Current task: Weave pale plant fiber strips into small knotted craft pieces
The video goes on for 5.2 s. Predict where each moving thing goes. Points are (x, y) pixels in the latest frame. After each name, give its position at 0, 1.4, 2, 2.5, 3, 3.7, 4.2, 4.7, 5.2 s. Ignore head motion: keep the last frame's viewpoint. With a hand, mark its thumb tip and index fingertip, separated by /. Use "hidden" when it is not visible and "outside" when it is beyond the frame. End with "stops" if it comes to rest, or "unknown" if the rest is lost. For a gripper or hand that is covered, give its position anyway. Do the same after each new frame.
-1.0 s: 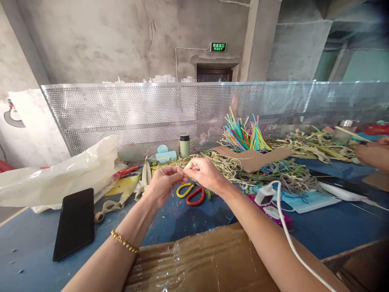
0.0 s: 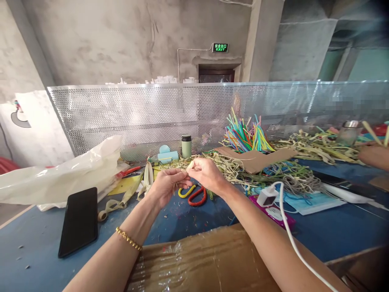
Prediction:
small woven pale plant fiber piece: (186, 172) (183, 170) (185, 165) (184, 170) (193, 166) (184, 165) (184, 167) (195, 167) (185, 163)
left hand: (189, 174)/(188, 175) (184, 174)/(184, 177) (184, 169)/(183, 171) (185, 175)/(188, 177) (192, 171)/(190, 173) (183, 168)/(181, 170) (185, 170)/(185, 170) (196, 174)/(194, 174) (185, 167)/(182, 171)
right hand: (188, 171)/(190, 174) (190, 169)/(190, 174) (190, 172)/(191, 179) (187, 169)/(187, 175) (190, 170)/(192, 173) (185, 173)/(186, 182) (186, 170)/(185, 178) (191, 168)/(192, 170) (190, 171)/(192, 180)

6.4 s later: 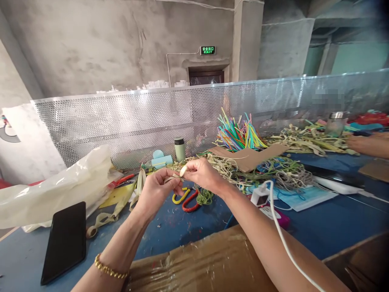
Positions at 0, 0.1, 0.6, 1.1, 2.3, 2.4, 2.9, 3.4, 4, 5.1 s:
small woven pale plant fiber piece: (182, 172) (176, 169) (175, 171) (176, 171) (174, 170) (174, 170) (169, 167) (172, 171) (179, 167) (179, 170)
left hand: (182, 179)/(180, 179) (176, 175)/(174, 177) (174, 177)/(174, 177) (172, 180)/(173, 180) (173, 176)/(173, 177) (173, 177)/(173, 177) (171, 172)/(171, 172) (173, 177)/(172, 176) (174, 173)/(171, 172) (178, 178)/(175, 174)
right hand: (179, 175)/(181, 179) (178, 174)/(180, 179) (180, 178)/(182, 184) (177, 180)/(184, 191) (178, 177)/(180, 186) (178, 178)/(180, 188) (174, 171)/(177, 178) (174, 179)/(173, 180) (184, 172)/(183, 177) (179, 177)/(183, 182)

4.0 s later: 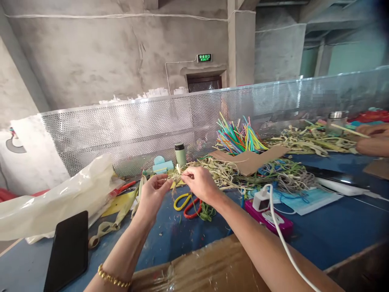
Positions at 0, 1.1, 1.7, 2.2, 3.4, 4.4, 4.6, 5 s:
small woven pale plant fiber piece: (177, 173) (178, 176) (176, 179) (175, 182) (172, 188) (173, 183) stops
left hand: (173, 179)/(170, 179) (177, 184)/(174, 180) (179, 185)/(179, 183) (179, 186)/(179, 187) (173, 193)/(174, 202) (175, 186)/(174, 193) (177, 186)/(176, 190) (176, 187)/(174, 189)
right hand: (183, 178)/(183, 183) (178, 183)/(182, 188) (177, 186)/(180, 191) (177, 189)/(179, 193) (175, 190)/(175, 194) (179, 186)/(178, 189) (179, 182)/(178, 188) (179, 187)/(175, 190)

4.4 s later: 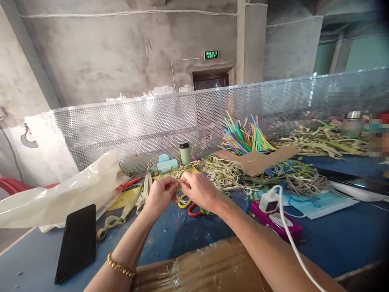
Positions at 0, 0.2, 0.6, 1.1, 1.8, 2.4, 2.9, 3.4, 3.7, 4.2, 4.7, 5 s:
left hand: (180, 184)/(179, 190) (183, 184)/(181, 187) (182, 185)/(180, 187) (180, 185)/(179, 186) (180, 181)/(180, 180) (181, 180)/(181, 182) (183, 180)/(181, 182) (181, 180)/(180, 182) (182, 181)/(182, 182) (181, 180)/(180, 182) stops
right hand: (185, 184)/(183, 187) (185, 180)/(183, 186) (185, 185)/(181, 188) (185, 185)/(185, 187) (183, 181)/(180, 181) (183, 182)/(181, 183) (185, 180)/(185, 181) (188, 181)/(180, 179) (187, 182)/(183, 184) (187, 181)/(182, 182) (187, 180)/(186, 184) (189, 182)/(189, 185)

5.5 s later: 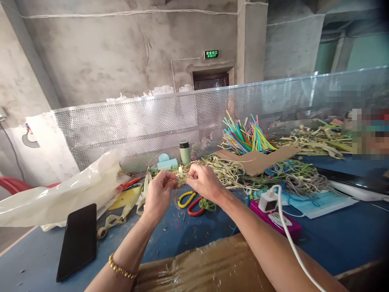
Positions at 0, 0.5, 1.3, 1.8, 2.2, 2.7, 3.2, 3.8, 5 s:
left hand: (175, 181)/(175, 180) (175, 180)/(176, 180) (180, 182)/(183, 184) (175, 181)/(178, 182) (174, 181)/(177, 183) (175, 183)/(178, 181) (173, 187)/(179, 189) (176, 186)/(184, 185) (179, 181)/(177, 183)
right hand: (192, 179)/(192, 181) (184, 175)/(187, 179) (189, 178)/(189, 181) (187, 178)/(186, 181) (185, 180)/(185, 184) (183, 186)/(185, 189) (181, 180)/(190, 183) (181, 176)/(185, 186) (180, 181)/(182, 183)

